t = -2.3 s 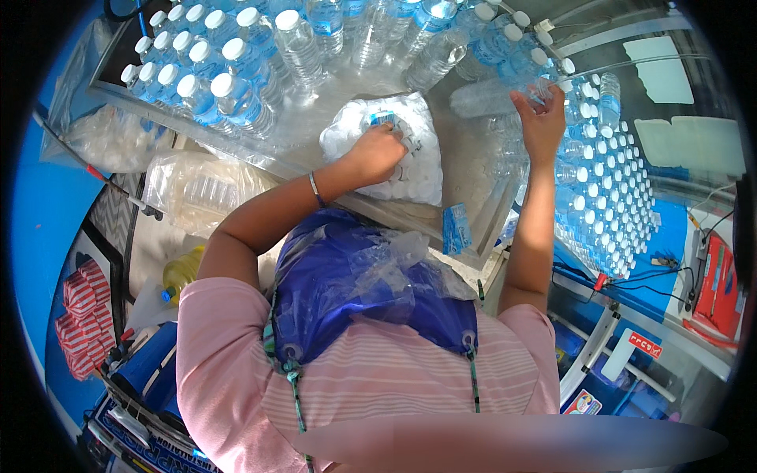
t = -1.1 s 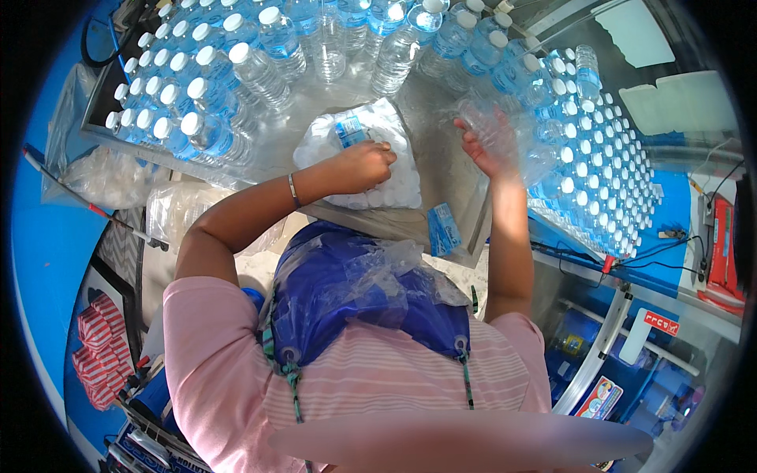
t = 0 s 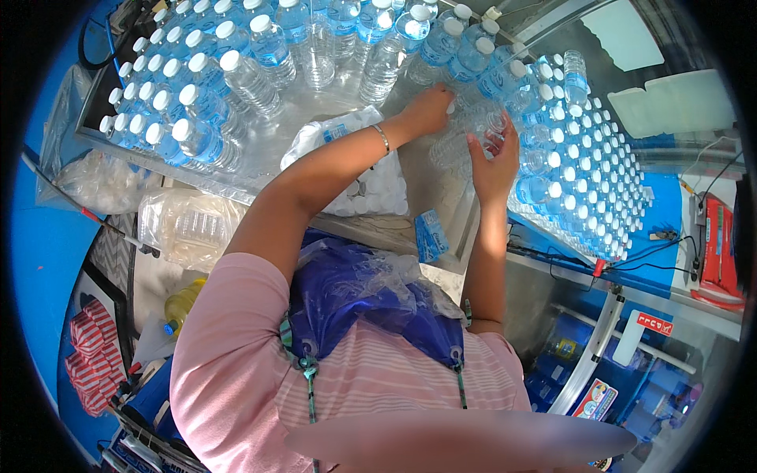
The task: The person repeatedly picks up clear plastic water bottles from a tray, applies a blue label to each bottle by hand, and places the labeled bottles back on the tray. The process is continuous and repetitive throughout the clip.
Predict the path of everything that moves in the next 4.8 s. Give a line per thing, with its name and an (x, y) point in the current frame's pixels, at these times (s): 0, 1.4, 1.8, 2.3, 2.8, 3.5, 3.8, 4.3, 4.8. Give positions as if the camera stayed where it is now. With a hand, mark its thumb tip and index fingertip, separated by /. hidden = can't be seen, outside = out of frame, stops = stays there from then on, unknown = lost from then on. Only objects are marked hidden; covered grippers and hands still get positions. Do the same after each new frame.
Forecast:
clear water bottle: (381, 71) (384, 71) (375, 68) (375, 68) (375, 68) (375, 68) (375, 68) (375, 68) (387, 52)
blue sleeve label: (335, 131) (335, 131) (334, 155) (320, 145) (323, 154) (319, 157) (345, 120) (369, 95) (378, 44)
clear water bottle: (473, 118) (446, 105) stops
left hand: (449, 114)/(451, 100) (404, 52)/(412, 38) (344, 85)/(352, 70) (341, 136)/(335, 120) (340, 133)/(341, 122) (323, 139)/(322, 134) (302, 175)/(298, 169) (373, 106)/(363, 90) (400, 75)/(384, 26)
right hand: (469, 136)/(503, 112) (433, 168)/(437, 154) (356, 150)/(363, 132) (353, 138)/(357, 130) (355, 140)/(357, 131) (347, 141)/(344, 129) (372, 119)/(373, 109) (407, 95)/(410, 89) (398, 45)/(400, 25)

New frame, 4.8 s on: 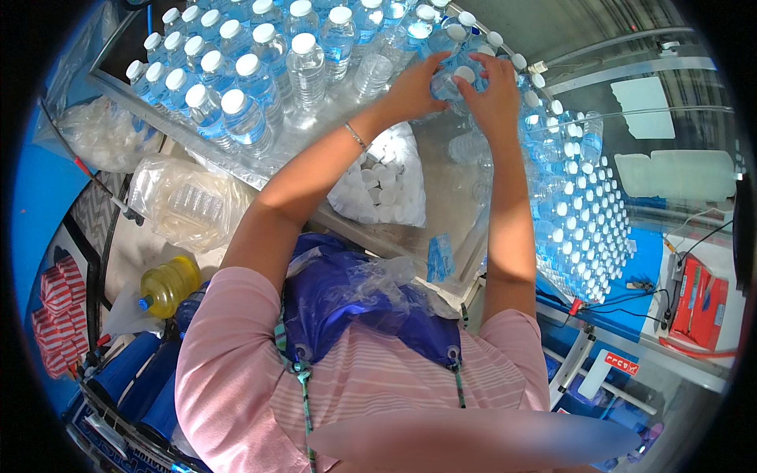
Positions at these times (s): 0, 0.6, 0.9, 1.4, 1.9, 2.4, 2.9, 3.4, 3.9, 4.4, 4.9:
clear water bottle: (451, 83) (495, 116) (455, 138) (421, 184) (415, 172) (545, 211) (608, 166) (603, 149) stops
blue sleeve label: (455, 78) (490, 123) (450, 141) (439, 167) (425, 165) (570, 216) (608, 170) (604, 157) (607, 165) stops
clear water bottle: (306, 73) (306, 73) (306, 73) (306, 73) (306, 73) (306, 73) (306, 80) (435, 93) (456, 91) (446, 100) (454, 90)
blue sleeve label: (440, 257) (440, 257) (440, 257) (440, 257) (440, 257) (440, 257) (440, 257) (440, 257) (436, 259) (448, 177) (490, 87)
left hand: (449, 105)/(446, 55) (468, 158)/(473, 121) (432, 182)/(439, 156) (401, 199)/(431, 202) (400, 212)/(402, 163) (407, 139)/(416, 89) (305, 63)/(303, 42) (444, 72)/(446, 48) (462, 100)/(472, 79) (445, 173)/(453, 165) (456, 109)/(445, 56)
right hand: (460, 78)/(467, 61) (550, 90)/(537, 65) (509, 97)/(496, 84) (511, 120)/(492, 105) (482, 110)/(473, 120) (617, 209)/(602, 207) (613, 185)/(605, 184) (602, 172)/(609, 183) (441, 250)/(444, 243) (453, 166)/(462, 160) (496, 88)/(500, 81)

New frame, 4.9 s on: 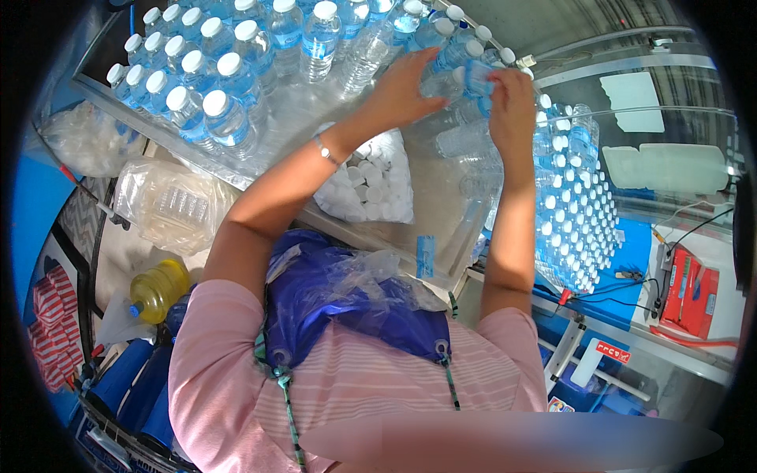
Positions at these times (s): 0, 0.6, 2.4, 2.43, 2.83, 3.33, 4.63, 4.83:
clear water bottle: (441, 85) (443, 87) (503, 215) (516, 214) (618, 175) (590, 153) hidden hidden
blue sleeve label: (479, 83) (441, 88) (524, 231) (534, 226) (622, 186) (593, 162) hidden hidden
large translucent plastic bag: (174, 206) (174, 206) (174, 206) (174, 206) (174, 206) (174, 206) (176, 210) (168, 225)
left hand: (443, 104)/(432, 51) (442, 108)/(435, 64) (464, 242)/(487, 181) (472, 245)/(497, 183) (416, 203)/(431, 177) (407, 207)/(420, 183) (167, 205)/(162, 199) (143, 199)/(136, 193)
right hand: (485, 83)/(489, 76) (447, 80)/(453, 62) (568, 193)/(560, 189) (587, 198)/(578, 194) (630, 212)/(624, 214) (589, 177)/(593, 185) (192, 222)/(190, 215) (171, 210)/(166, 199)

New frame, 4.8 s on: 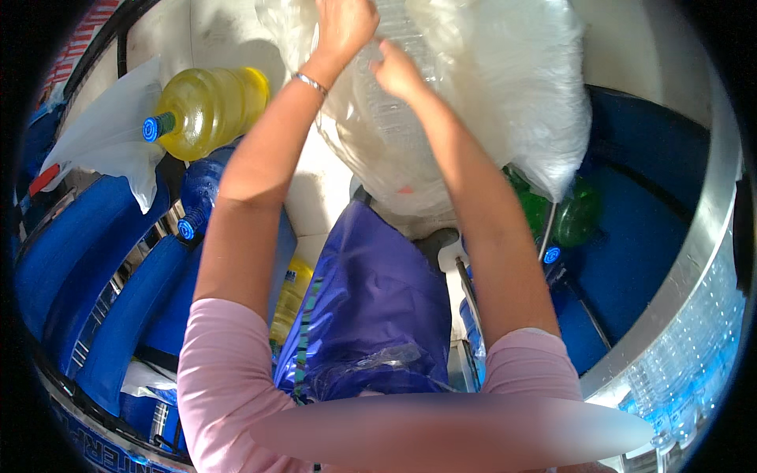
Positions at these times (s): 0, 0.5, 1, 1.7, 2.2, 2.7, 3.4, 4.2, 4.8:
clear water bottle: hidden hidden hidden hidden hidden hidden hidden (615, 418) (642, 404)
large translucent plastic bag: (378, 112) (376, 98) (393, 102) (385, 45) stops
bunch of empty clear bottles: hidden hidden hidden (403, 50) (390, 62) (421, 119) outside outside outside
empty clear bottle: hidden hidden hidden hidden (451, 151) (477, 336) (598, 448) (589, 460) (611, 423)
left hand: (364, 1)/outside outside outside (380, 22)/outside (389, 83)/(388, 57) (369, 132)/(360, 101) (567, 435)/(608, 400) (599, 406)/(630, 393) (631, 378)/(660, 368)
right hand: (370, 62)/(379, 37) outside (409, 59)/(405, 43) (387, 144)/(404, 123) (444, 215)/(442, 174) (453, 359)/(463, 290) (563, 444)/(586, 423) (581, 450)/(597, 447) (617, 418)/(624, 418)

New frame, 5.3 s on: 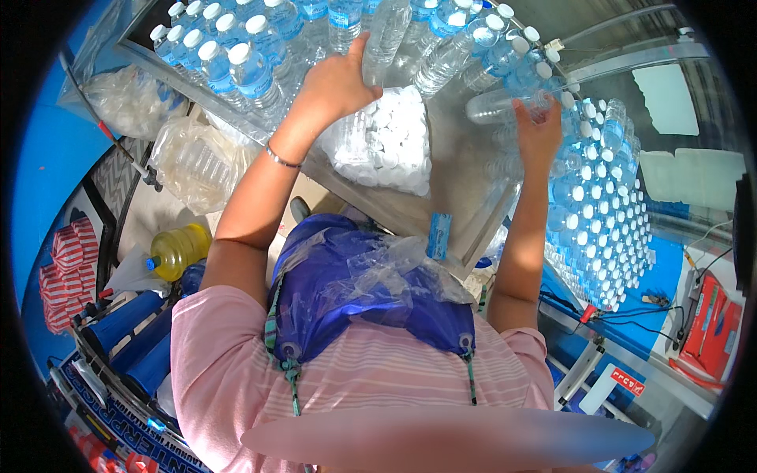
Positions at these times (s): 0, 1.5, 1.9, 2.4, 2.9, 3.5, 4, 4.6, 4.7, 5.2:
clear water bottle: (445, 64) (467, 69) (451, 63) (471, 88) (483, 78) stops
clear water bottle: (386, 38) (386, 38) (386, 38) (386, 38) (397, 9) (346, 2) (373, 12) outside outside (302, 10)
white bottle cap: hidden hidden hidden hidden (421, 45) (399, 18) outside outside outside outside
empty clear bottle: hidden hidden hidden hidden hidden (374, 63) (374, 63) (385, 62) (387, 59) (389, 38)
left hand: (375, 94)/(364, 45) (482, 68)/(499, 60) (467, 51)/(480, 38) (495, 87)/(508, 64) (403, 33)/outside (358, 26)/outside (389, 41)/outside (361, 25)/outside (352, 20)/outside (339, 33)/(293, 1)
right hand: (511, 101)/(539, 93) (496, 111)/(528, 104) (465, 124)/(501, 112) (381, 156)/(387, 148) (411, 42)/(414, 36) (403, 18)/(392, 11) outside (388, 45)/(422, 32) (390, 48)/(420, 32) (387, 23)/outside

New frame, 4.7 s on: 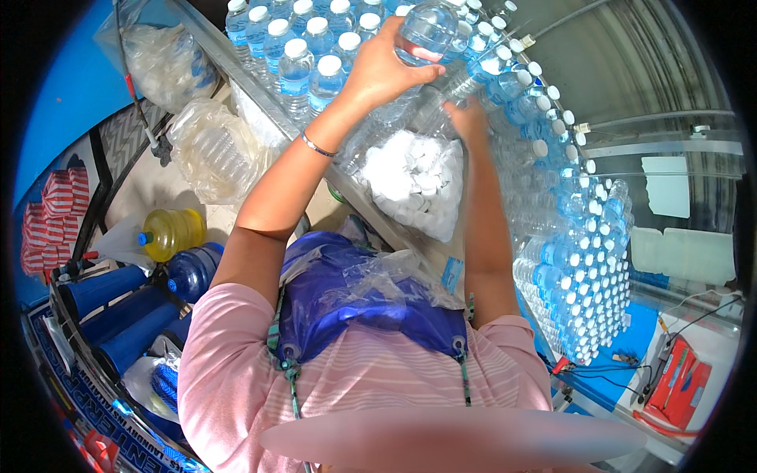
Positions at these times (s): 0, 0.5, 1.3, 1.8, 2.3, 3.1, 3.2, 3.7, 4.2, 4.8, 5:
clear water bottle: (425, 35) (402, 47) (387, 50) (384, 53) (395, 71) (454, 177) (460, 191) (444, 206) (460, 187) (494, 111) (489, 114)
white bottle cap: (461, 8) (419, 4) hidden hidden (411, 9) (518, 109) (528, 126) (518, 160) (516, 161) (507, 100) (505, 102)
empty clear bottle: (438, 106) (451, 91) (454, 82) (483, 96) (449, 90) (457, 100) stops
left hand: (442, 74)/(409, 24) (430, 83)/(390, 32) (417, 83)/(379, 37) (414, 79)/(380, 35) (422, 93)/(393, 49) (462, 165)/(485, 168) (462, 178)/(493, 188) (450, 222)/(472, 199) (457, 220)/(460, 178) (496, 135)/(485, 92) (491, 139)/(476, 93)
right hand: (444, 97)/(472, 89) (452, 76)/(481, 57) (473, 60)/(490, 55) (471, 86)/(446, 92) (448, 73)/(479, 63) (539, 122)/(518, 90) (540, 136)/(528, 105) (521, 153)/(507, 145) (517, 147)/(508, 152) (529, 150)/(541, 139) (519, 145)/(532, 131)

